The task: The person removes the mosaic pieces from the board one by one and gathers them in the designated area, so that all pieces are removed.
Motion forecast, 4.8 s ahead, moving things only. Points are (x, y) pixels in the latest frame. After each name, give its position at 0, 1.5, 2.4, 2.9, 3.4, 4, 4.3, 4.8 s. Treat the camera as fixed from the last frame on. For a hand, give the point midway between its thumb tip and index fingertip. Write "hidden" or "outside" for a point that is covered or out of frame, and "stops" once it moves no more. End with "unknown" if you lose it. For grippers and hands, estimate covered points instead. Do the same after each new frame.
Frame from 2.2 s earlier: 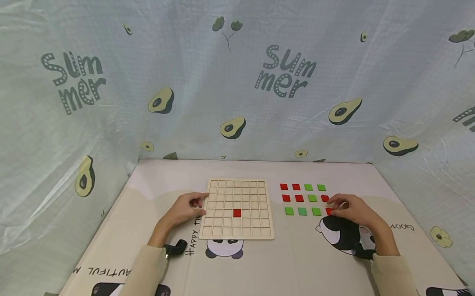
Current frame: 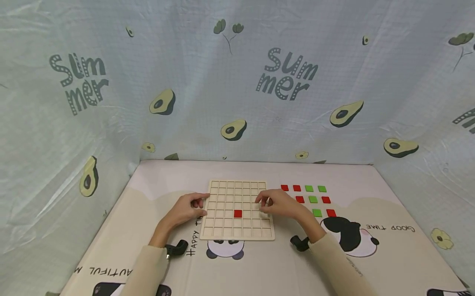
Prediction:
red square mosaic tile: (238, 214) (238, 214) (237, 213) (237, 213) (238, 212) (238, 212) (238, 212) (251, 208)
right hand: (255, 207) (235, 214) (235, 214) (234, 214) (234, 214) (234, 213) (235, 212) (249, 209)

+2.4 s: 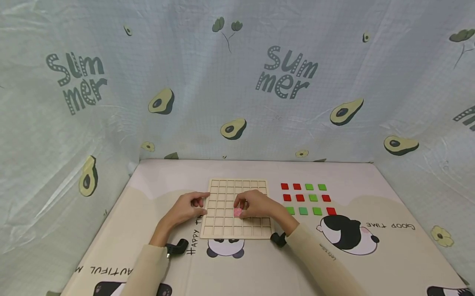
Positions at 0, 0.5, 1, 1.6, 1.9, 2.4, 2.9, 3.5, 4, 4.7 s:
red square mosaic tile: (237, 212) (237, 212) (238, 211) (238, 212) (238, 211) (252, 207) (274, 210) (291, 216) (294, 223) (293, 224)
right hand: (235, 213) (234, 213) (234, 213) (234, 213) (236, 211) (249, 208) (270, 212) (288, 218) (292, 223) (291, 225)

